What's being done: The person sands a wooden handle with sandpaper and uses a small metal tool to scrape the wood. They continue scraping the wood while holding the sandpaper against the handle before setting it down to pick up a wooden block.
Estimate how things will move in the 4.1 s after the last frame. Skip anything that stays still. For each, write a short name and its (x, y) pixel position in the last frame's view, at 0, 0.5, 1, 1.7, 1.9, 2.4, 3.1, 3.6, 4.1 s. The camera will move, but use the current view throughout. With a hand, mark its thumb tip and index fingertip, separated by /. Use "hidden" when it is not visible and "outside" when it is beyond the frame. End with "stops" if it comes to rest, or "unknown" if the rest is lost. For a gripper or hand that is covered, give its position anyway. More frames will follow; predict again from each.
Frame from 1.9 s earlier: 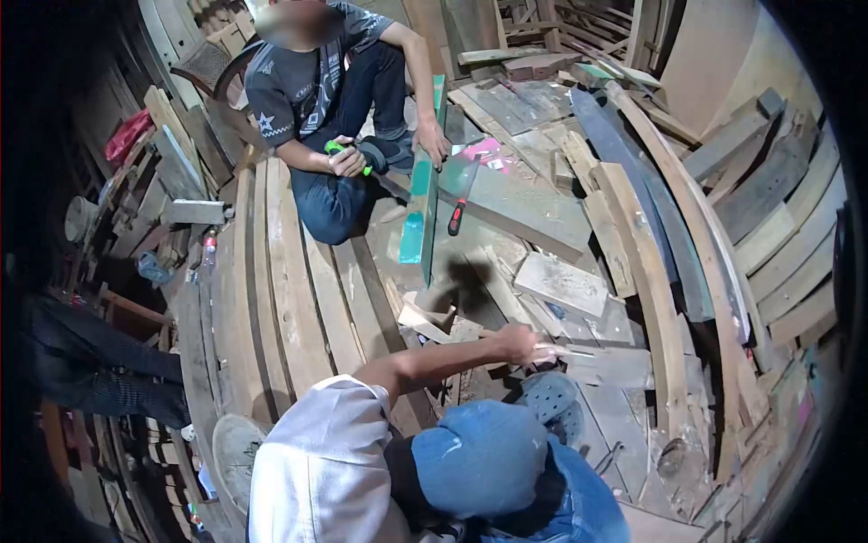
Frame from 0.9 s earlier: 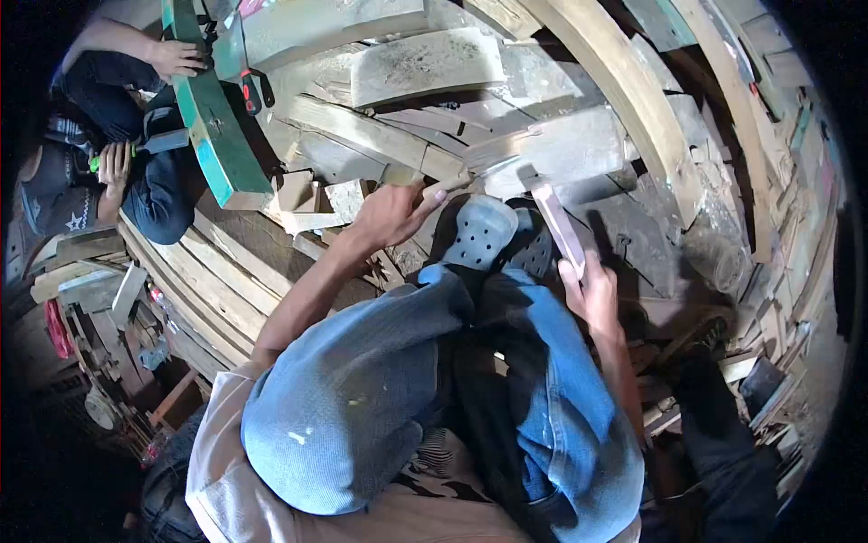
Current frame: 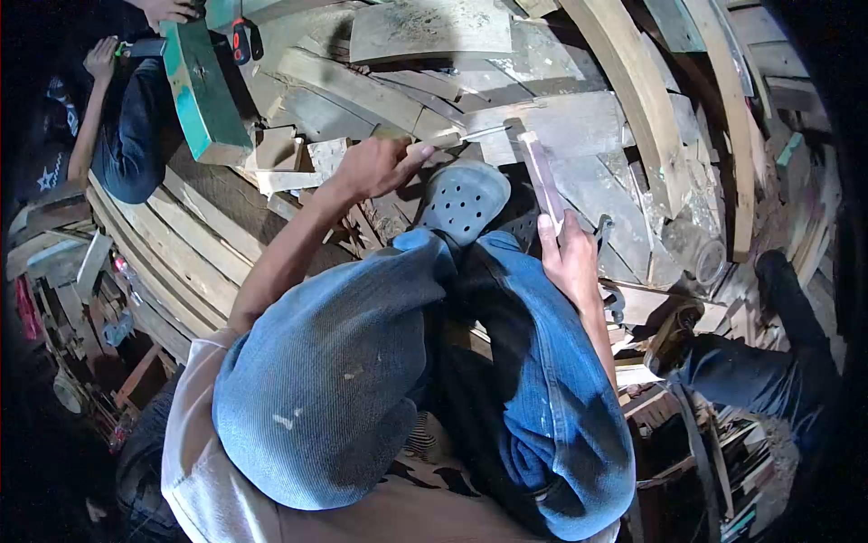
wooden stick wrapped in purple sandpaper: (542, 182) (524, 158) (521, 157) (521, 146) (519, 148) (513, 144) (517, 143) (517, 132) (521, 140)
left hand: (430, 148)/(401, 158) (434, 138)/(410, 143) stops
right hand: (541, 214)/(558, 223) (524, 187)/(544, 198) (522, 190)/(544, 202) (524, 185)/(536, 188) (527, 193)/(543, 194) (518, 189)/(539, 194) (524, 189)/(543, 193) (524, 179)/(542, 184) (529, 185)/(547, 189)

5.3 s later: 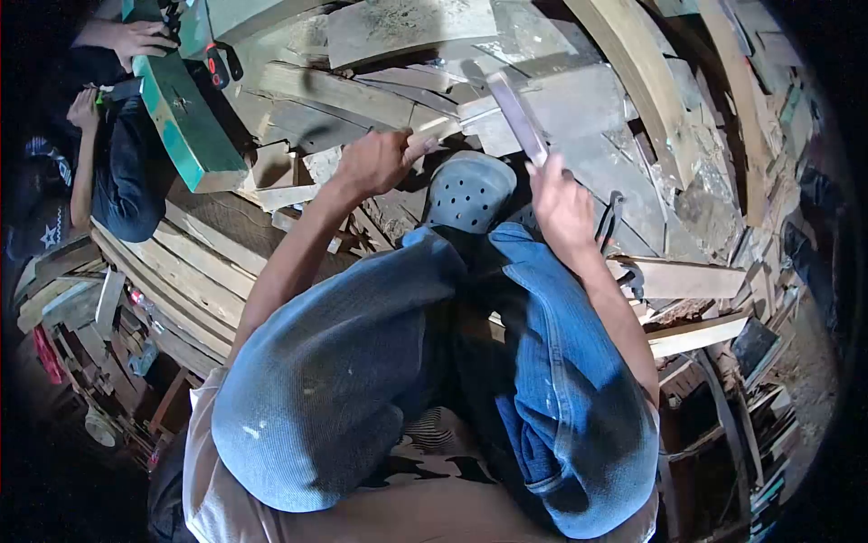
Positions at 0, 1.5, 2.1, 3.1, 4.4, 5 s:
wooden stick wrapped in purple sandpaper: (518, 119) (521, 135) (508, 111) (512, 140) (490, 135) (495, 147)
right hand: (535, 167)/(554, 169) (530, 180)/(552, 180) (520, 162)/(541, 164) (521, 189)/(543, 191) (499, 180)/(523, 181) (501, 190)/(526, 181)

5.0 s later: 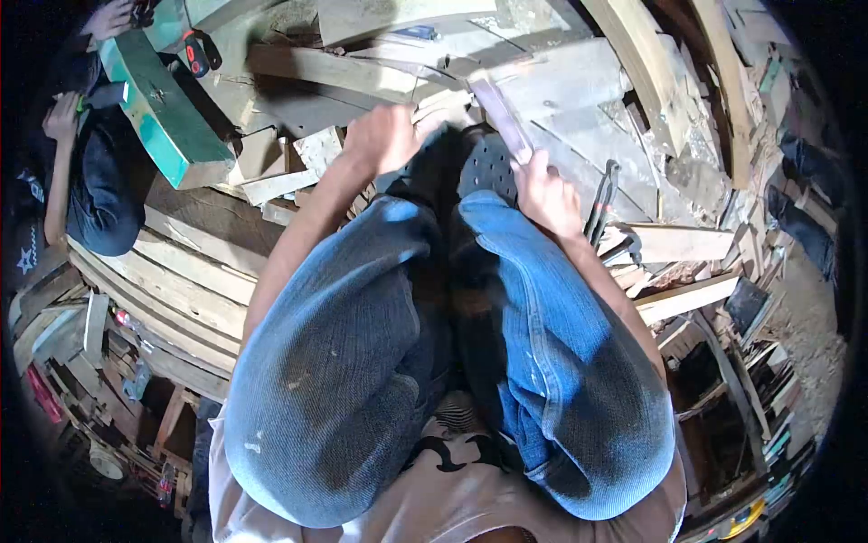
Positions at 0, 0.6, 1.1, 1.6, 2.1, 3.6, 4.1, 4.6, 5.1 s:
wooden stick wrapped in purple sandpaper: (502, 118) (646, 129) (581, 156) (588, 163) (578, 161) (523, 104) (518, 93) (520, 100) (521, 89)
left hand: (442, 115)/(404, 122) (442, 114)/(402, 118) (449, 117)/(410, 98) (450, 116)/(416, 96) (424, 121)/(409, 104) (430, 122)/(412, 115) (431, 123)/(414, 115) (428, 122)/(411, 112) (431, 125)/(419, 101)
right hand: (511, 161)/(535, 151) (623, 159)/(634, 164) (570, 187)/(584, 183) (573, 187)/(588, 189) (562, 190)/(575, 191) (531, 146)/(549, 143) (528, 140)/(544, 139) (534, 141)/(548, 140) (535, 134)/(548, 137)

